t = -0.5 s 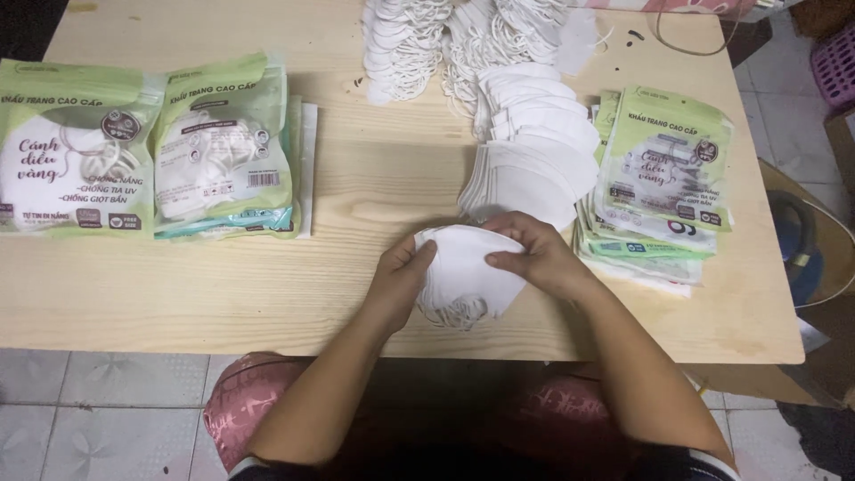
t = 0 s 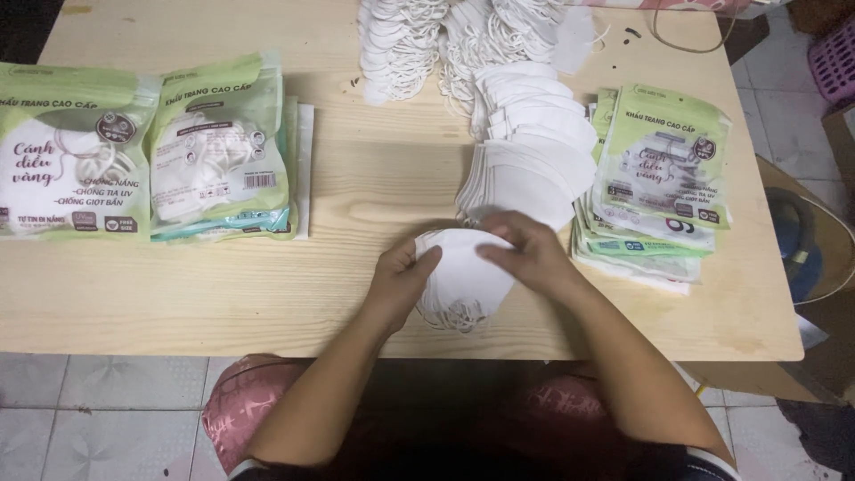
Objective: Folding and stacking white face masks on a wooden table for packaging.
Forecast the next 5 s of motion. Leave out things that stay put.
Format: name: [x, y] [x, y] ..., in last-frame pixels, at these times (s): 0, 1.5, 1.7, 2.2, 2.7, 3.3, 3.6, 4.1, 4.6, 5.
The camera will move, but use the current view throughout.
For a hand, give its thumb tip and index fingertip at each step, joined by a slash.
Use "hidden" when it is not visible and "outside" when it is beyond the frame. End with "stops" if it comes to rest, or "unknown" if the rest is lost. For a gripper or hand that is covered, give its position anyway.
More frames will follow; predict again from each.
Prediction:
stack of white face masks: [462, 277] [465, 273] [462, 277] [433, 270] [454, 263] [451, 263] [447, 260] [448, 267] [447, 255] [459, 279]
left hand: [437, 250]/[441, 237] [428, 237]/[438, 229] [445, 243]/[446, 225] [415, 236]/[391, 205] [400, 222]/[426, 221] [391, 231]/[435, 229] [386, 231]/[423, 229] [388, 214]/[422, 219] [430, 240]/[433, 229] [452, 276]/[455, 255]
right hand: [473, 253]/[476, 222] [484, 246]/[483, 238] [476, 249]/[476, 240] [467, 266]/[448, 242] [469, 270]/[454, 252] [446, 275]/[459, 241] [451, 276]/[459, 251] [457, 278]/[461, 258] [495, 235]/[479, 209] [475, 285]/[468, 258]

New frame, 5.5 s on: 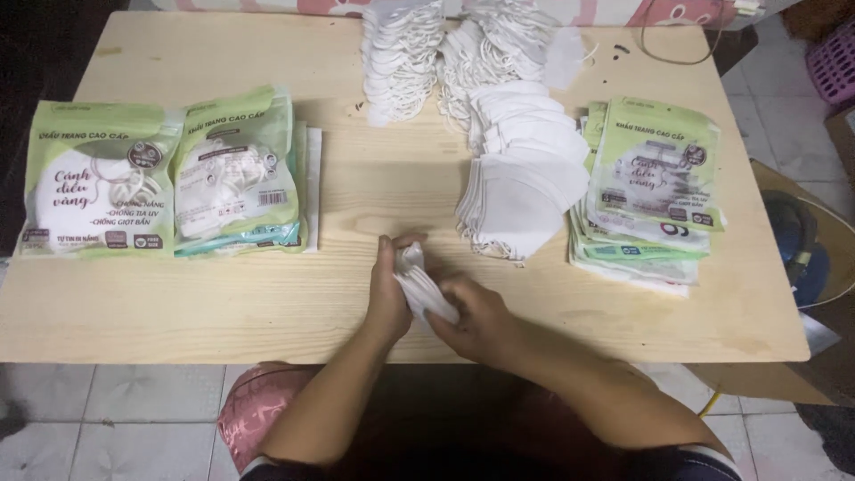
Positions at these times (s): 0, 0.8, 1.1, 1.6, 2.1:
stack of white face masks: [422, 286] [421, 306] [426, 307] [434, 315] [433, 311]
left hand: [383, 240]/[420, 237] [398, 233]/[409, 262] [402, 234]/[417, 256] [411, 242]/[425, 264] [408, 243]/[421, 262]
right hand: [430, 313]/[435, 289] [443, 315]/[438, 284] [449, 302]/[448, 250] [452, 310]/[443, 287] [442, 325]/[437, 290]

